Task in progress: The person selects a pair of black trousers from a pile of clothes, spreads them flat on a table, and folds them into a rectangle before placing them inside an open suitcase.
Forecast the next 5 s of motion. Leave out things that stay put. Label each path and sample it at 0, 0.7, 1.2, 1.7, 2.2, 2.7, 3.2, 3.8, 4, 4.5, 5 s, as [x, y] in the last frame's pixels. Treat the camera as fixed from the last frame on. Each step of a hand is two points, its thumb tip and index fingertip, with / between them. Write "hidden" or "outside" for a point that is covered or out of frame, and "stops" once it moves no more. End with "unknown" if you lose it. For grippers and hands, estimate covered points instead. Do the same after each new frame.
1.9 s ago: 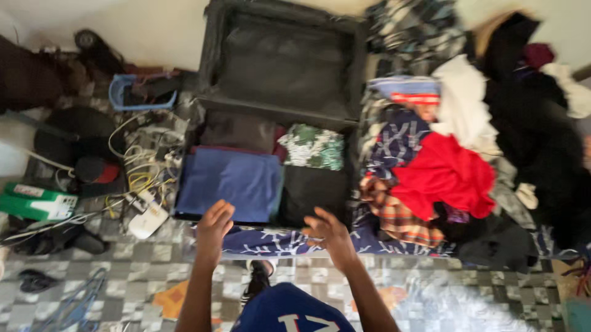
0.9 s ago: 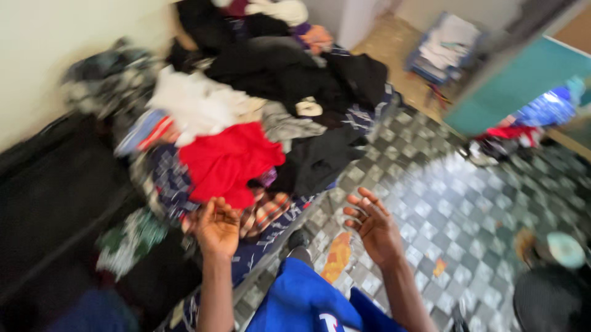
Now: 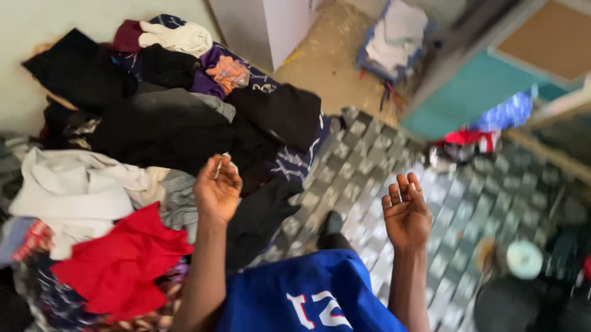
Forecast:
black satin trousers: [76, 69] [76, 69] [76, 69] [76, 69] [76, 69] [76, 69] [76, 69] [76, 69] [86, 80] [111, 57] [137, 32]
left hand: [212, 159]/[219, 156] [258, 64]/[264, 61] outside outside outside [193, 4]/outside [142, 26]/[137, 21] [91, 35]/[86, 39] [101, 29]/[95, 36] [135, 40]/[141, 45] [129, 20]/[122, 29]
right hand: [415, 188]/[413, 177] [406, 28]/[395, 23] outside outside outside outside outside [69, 47]/[52, 48] [76, 58]/[60, 61] [130, 32]/[133, 30] outside/[130, 0]

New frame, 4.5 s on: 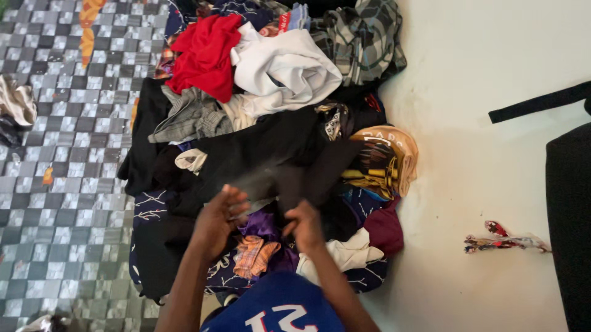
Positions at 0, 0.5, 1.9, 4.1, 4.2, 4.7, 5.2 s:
black satin trousers: [312, 179] [240, 195] [185, 269] [129, 223] [74, 209] [128, 246] [116, 261]
long black garment with grey patch: [254, 155] [254, 155] [254, 155] [254, 155] [254, 155] [259, 155] [311, 101]
left hand: [226, 189]/[239, 193] [197, 190]/[208, 179] [127, 244]/[142, 209] [39, 215]/[58, 198] outside [74, 258]/[99, 247] [26, 271]/[61, 254]
right hand: [291, 210]/[295, 215] [242, 244]/[239, 222] [163, 253]/[163, 244] [219, 225]/[224, 209] [249, 220]/[256, 211] [261, 177]/[268, 184] [352, 87]/[351, 73]

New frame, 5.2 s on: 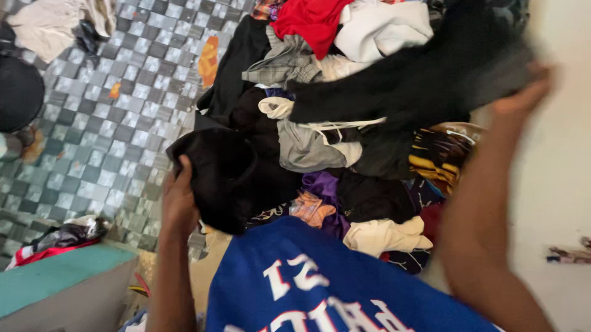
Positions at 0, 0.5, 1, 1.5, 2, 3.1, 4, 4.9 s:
black satin trousers: [222, 177] [239, 157] [227, 167] [250, 152] [266, 156] [213, 173] [182, 151] [211, 172]
long black garment with grey patch: [429, 78] [428, 98] stops
light grey trousers: [305, 149] [305, 149] [298, 135] [316, 153] [424, 106] [381, 124] stops
cream shirt with lettering: [347, 152] [347, 152] [327, 107] [332, 120] hidden [339, 66] stops
small black garment: hidden hidden hidden hidden [323, 120] [323, 120] [286, 122] [323, 113]
left hand: [182, 157]/[199, 154] [217, 137]/[233, 132] [197, 165]/[215, 170] [251, 141]/[265, 143] [246, 141]/[250, 146] [161, 167]/[177, 161] [149, 130]/[168, 131] [184, 155]/[196, 148]
right hand: [500, 71]/[500, 57] [363, 147]/[351, 152] [327, 146]/[345, 141] [364, 173]/[367, 168] [528, 22]/[532, 13] [315, 165]/[316, 162] [358, 118]/[355, 123] [331, 156]/[319, 134]

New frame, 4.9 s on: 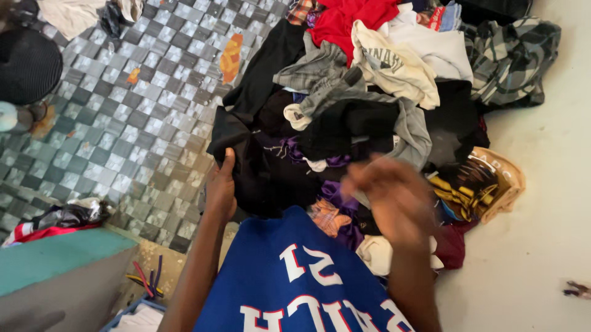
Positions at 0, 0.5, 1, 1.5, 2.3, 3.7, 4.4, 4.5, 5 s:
black satin trousers: [249, 171] [251, 197] [231, 146] [235, 112] [247, 137] [284, 234] [63, 264] [34, 264] outside
dark green and white garment: hidden hidden hidden hidden [339, 157] [347, 175] [347, 175] [347, 175] hidden
left hand: [228, 151]/[235, 144] [230, 190]/[240, 182] [208, 127]/[225, 129] [218, 93]/[234, 102] [236, 112]/[251, 116] [291, 223]/[290, 206] outside outside outside
right hand: [395, 171]/[381, 147] [417, 174]/[408, 146] [276, 154]/[273, 140] [301, 140]/[313, 143] [370, 158]/[370, 164] [331, 250]/[331, 198] [77, 239]/[60, 215] [44, 235]/[28, 213] outside

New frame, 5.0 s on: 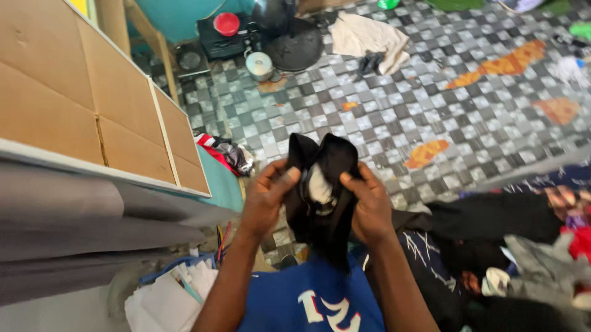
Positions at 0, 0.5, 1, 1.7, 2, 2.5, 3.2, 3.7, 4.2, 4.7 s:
black satin trousers: [321, 198] [312, 68] outside outside outside outside outside outside outside outside
left hand: [293, 171]/[299, 160] [253, 51]/[252, 49] outside outside outside outside outside outside outside outside/[13, 1]
right hand: [347, 173]/[341, 158] [354, 34]/[349, 29] outside outside outside outside outside outside outside outside

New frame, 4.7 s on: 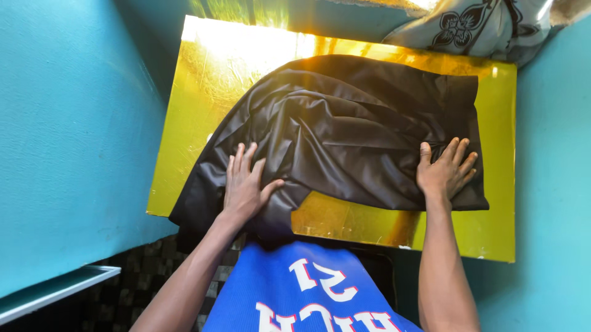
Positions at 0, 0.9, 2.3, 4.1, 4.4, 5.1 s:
black satin trousers: [328, 138] [314, 132] [334, 131] [358, 105] [327, 28] [339, 112]
left hand: [274, 180]/[261, 156] [228, 151]/[227, 134] [222, 141]/[226, 138] [137, 75]/[154, 64] [79, 52]/[95, 37] [179, 175]/[184, 167]
right hand: [423, 144]/[457, 138] [434, 175]/[461, 166] [483, 183]/[500, 164] unknown

